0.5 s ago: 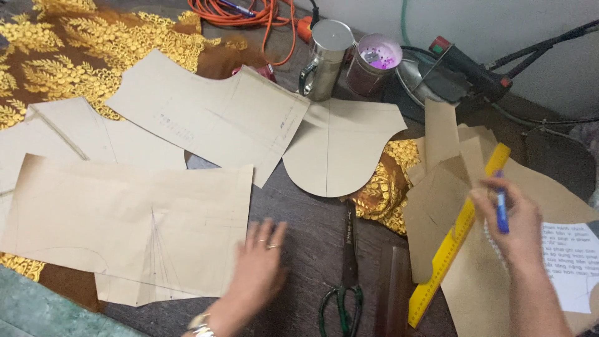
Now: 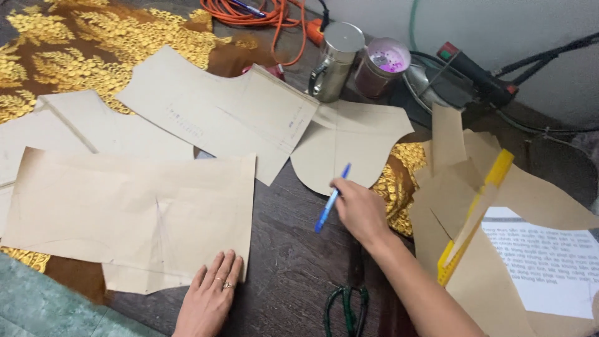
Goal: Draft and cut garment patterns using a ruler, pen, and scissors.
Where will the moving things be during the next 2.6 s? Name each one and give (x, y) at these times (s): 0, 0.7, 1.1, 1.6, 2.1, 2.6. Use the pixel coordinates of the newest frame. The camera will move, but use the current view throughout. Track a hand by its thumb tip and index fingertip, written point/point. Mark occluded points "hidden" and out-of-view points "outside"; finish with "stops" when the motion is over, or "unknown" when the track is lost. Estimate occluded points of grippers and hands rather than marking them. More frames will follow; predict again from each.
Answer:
blue ballpoint pen: (333, 198) (297, 151) stops
large tan paper pattern with dart: (134, 215) (134, 224) (167, 238) (175, 250) (166, 263) (157, 264)
green-handled tailor scissors: (347, 292) (347, 292) (347, 292) (347, 292) (341, 282) (340, 265)
left hand: (229, 290)/(239, 259) (223, 284)/(237, 255) outside/(206, 319) outside/(230, 322) outside/(240, 327) (247, 289)/(246, 256)
right hand: (338, 195)/(331, 188) (347, 248)/(364, 238) (343, 281)/(366, 237) (349, 278)/(361, 259) (345, 316)/(354, 274) (346, 302)/(353, 257)

